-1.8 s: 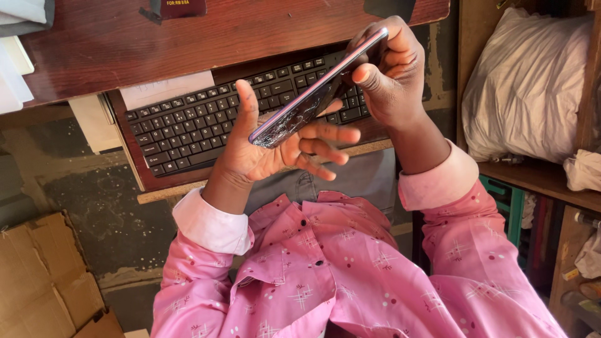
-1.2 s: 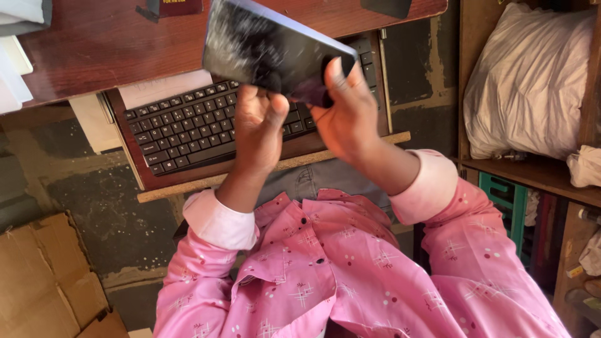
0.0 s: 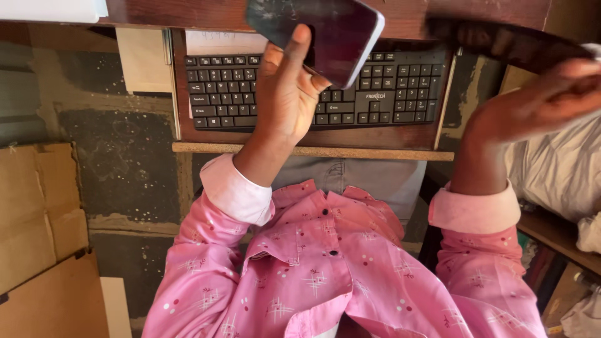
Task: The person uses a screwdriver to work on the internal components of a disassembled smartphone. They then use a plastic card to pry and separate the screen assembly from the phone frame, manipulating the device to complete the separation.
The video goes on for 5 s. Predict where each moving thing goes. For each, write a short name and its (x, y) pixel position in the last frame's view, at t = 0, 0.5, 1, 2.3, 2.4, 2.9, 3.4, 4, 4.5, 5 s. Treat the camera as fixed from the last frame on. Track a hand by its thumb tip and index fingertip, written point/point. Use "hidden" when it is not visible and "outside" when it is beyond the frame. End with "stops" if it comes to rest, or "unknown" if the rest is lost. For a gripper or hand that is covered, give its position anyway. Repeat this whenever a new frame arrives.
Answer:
purple smartphone with cracked screen: (317, 33) (308, 27) (307, 37) (360, 57) (370, 65) (380, 85) (382, 89) (384, 95) stops
black plastic card with gold print: (507, 42) (487, 24) (565, 30) (542, 50) (581, 42) (500, 194) (486, 186) (454, 182) (469, 191) (469, 189)
left hand: (299, 37)/(308, 21) (323, 41)/(317, 31) (316, 44)/(311, 27) (350, 79)/(346, 66) (354, 85)/(351, 69) (360, 100)/(361, 83) (357, 103)/(361, 84) stops
right hand: (581, 58)/(583, 52) (545, 37)/(552, 33) (586, 52)/outside (505, 84)/(507, 64) (514, 93)/(505, 67) (432, 83)/(460, 89) (434, 91)/(457, 89) (423, 97)/(443, 93) (430, 98)/(446, 94) (428, 96)/(446, 92)

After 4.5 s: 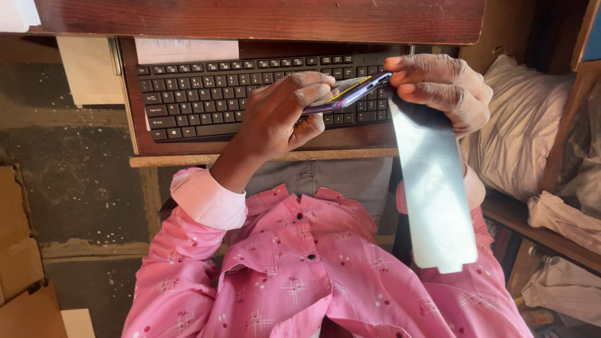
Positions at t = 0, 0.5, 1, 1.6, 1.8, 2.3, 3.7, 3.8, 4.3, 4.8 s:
black plastic card with gold print: (433, 181) (433, 179) (422, 177) (406, 173) (418, 176) (397, 181) (528, 34) (449, 193) (405, 191) (424, 183)
left hand: (323, 107)/(323, 87) (319, 107)/(325, 85) (315, 106)/(325, 85) (319, 110)/(328, 88) (319, 109)/(327, 87) (320, 116)/(328, 95) (321, 113)/(326, 95) (321, 115)/(326, 96) (313, 116)/(325, 95) (314, 118)/(322, 99)
right hand: (389, 93)/(403, 89) (387, 91)/(403, 86) (379, 89)/(396, 86) (385, 97)/(397, 92) (378, 90)/(396, 89) (369, 101)/(385, 96) (436, 90)/(454, 80) (415, 102)/(442, 92) (400, 125)/(406, 109) (375, 107)/(390, 97)

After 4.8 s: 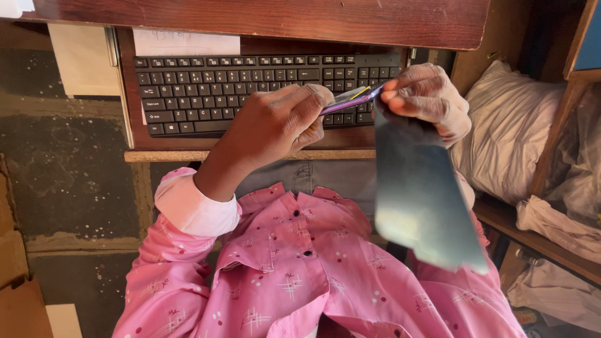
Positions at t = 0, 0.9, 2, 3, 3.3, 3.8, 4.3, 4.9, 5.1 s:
purple smartphone with cracked screen: (350, 99) (348, 104) (350, 107) (346, 101) (347, 104) (345, 101) (336, 79) (326, 85) (323, 88)
black plastic card with gold print: (424, 186) (401, 193) (416, 206) (331, 165) (337, 172) (378, 167) (376, 144) (339, 154) (328, 151)
left hand: (315, 119)/(325, 100) (317, 126)/(327, 103) (322, 128)/(327, 104) (317, 134)/(318, 108) (317, 132)/(316, 110) (323, 124)/(320, 84) (301, 94)/(295, 72) (309, 100)/(307, 81) (310, 101)/(310, 83)
right hand: (378, 110)/(394, 100) (384, 116)/(392, 103) (373, 114)/(395, 113) (361, 121)/(362, 103) (364, 124)/(361, 106) (402, 97)/(416, 86) (401, 87)/(406, 83) (356, 95)/(366, 93) (352, 92)/(363, 91)

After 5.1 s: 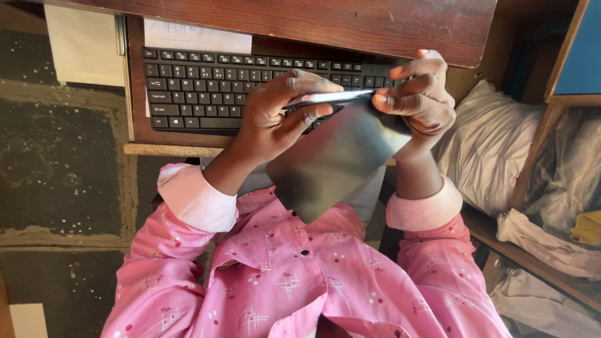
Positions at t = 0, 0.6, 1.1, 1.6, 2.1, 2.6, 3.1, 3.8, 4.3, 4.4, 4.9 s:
purple smartphone with cracked screen: (343, 96) (339, 99) (339, 103) (336, 107) (336, 106) (335, 115) (336, 105) (336, 109) (334, 102) (333, 105) (333, 95)
black plastic card with gold print: (338, 158) (316, 159) (348, 188) (347, 191) (341, 189) (340, 205) (372, 202) (352, 202) (304, 179) (298, 178) (302, 167)
left hand: (328, 107)/(331, 90) (331, 108)/(338, 89) (336, 112)/(343, 92) (338, 116)/(342, 98) (339, 118)/(343, 96) (336, 121)/(348, 101) (340, 114)/(343, 93) (340, 118)/(347, 94) (327, 114)/(340, 89) (327, 114)/(339, 88) (318, 105)/(332, 82)
right hand: (366, 101)/(377, 102) (351, 118)/(358, 108) (354, 116)/(363, 103) (356, 123)/(365, 117) (352, 124)/(364, 112) (346, 141)/(349, 122) (363, 128)/(371, 115) (354, 129)/(362, 116) (338, 127)/(345, 108) (333, 132)/(336, 111) (334, 121)/(333, 101)

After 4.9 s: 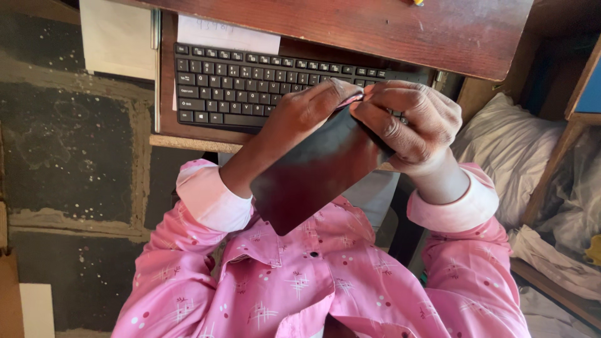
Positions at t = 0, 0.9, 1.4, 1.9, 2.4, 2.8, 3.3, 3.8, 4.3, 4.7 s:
purple smartphone with cracked screen: (351, 100) (367, 100) (366, 107) (359, 104) (353, 82) (361, 84) (363, 89) stops
black plastic card with gold print: (319, 167) (362, 180) (357, 200) (348, 185) (330, 123) (478, 112) (426, 173) (428, 169) (407, 178) (407, 173)
left hand: (335, 108)/(351, 87) (361, 111)/(354, 73) (364, 119)/(359, 101) (355, 114)/(355, 98) (353, 112)/(351, 95) (361, 104)/(345, 85) (359, 106)/(345, 89) stops
right hand: (353, 124)/(354, 105) (397, 125)/(412, 99) (376, 142)/(381, 128) (357, 123)/(373, 113) (354, 104)/(369, 81) (395, 97)/(409, 89) (378, 96)/(396, 100) (383, 90)/(401, 95) (373, 104)/(382, 94) (372, 108)/(379, 91)

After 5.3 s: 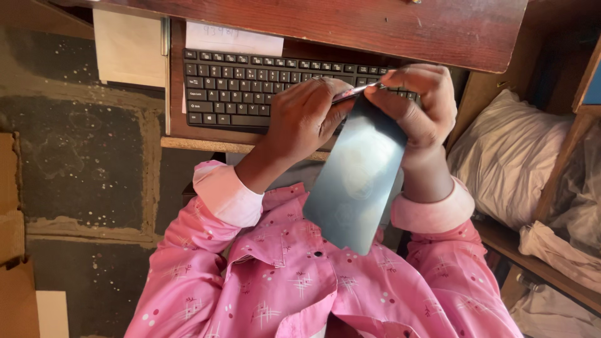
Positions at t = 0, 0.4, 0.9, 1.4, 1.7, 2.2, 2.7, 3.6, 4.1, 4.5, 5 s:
purple smartphone with cracked screen: (355, 91) (354, 97) (345, 98) (345, 97) (346, 98) (347, 99) (356, 98) (299, 85) (306, 76) (306, 74) (313, 65)
black plastic card with gold print: (357, 174) (381, 185) (358, 181) (384, 184) (383, 192) (360, 196) (520, 269) outside outside outside outside
left hand: (355, 106)/(345, 90) (359, 108)/(346, 93) (351, 106)/(340, 93) (350, 109)/(338, 96) (353, 110)/(341, 96) (346, 110)/(344, 96) (367, 114)/(356, 96) (272, 11)/(337, 17) outside/(353, 6) outside/(351, 1) (282, 2)/(339, 4)
right hand: (360, 112)/(370, 93) (363, 107)/(370, 96) (349, 108)/(359, 98) (355, 103)/(358, 90) (352, 112)/(364, 100) (351, 113)/(358, 104) (371, 109)/(384, 98) (407, 43)/(453, 7) (412, 45)/(467, 1) (419, 47)/(486, 19) (369, 118)/(411, 69)

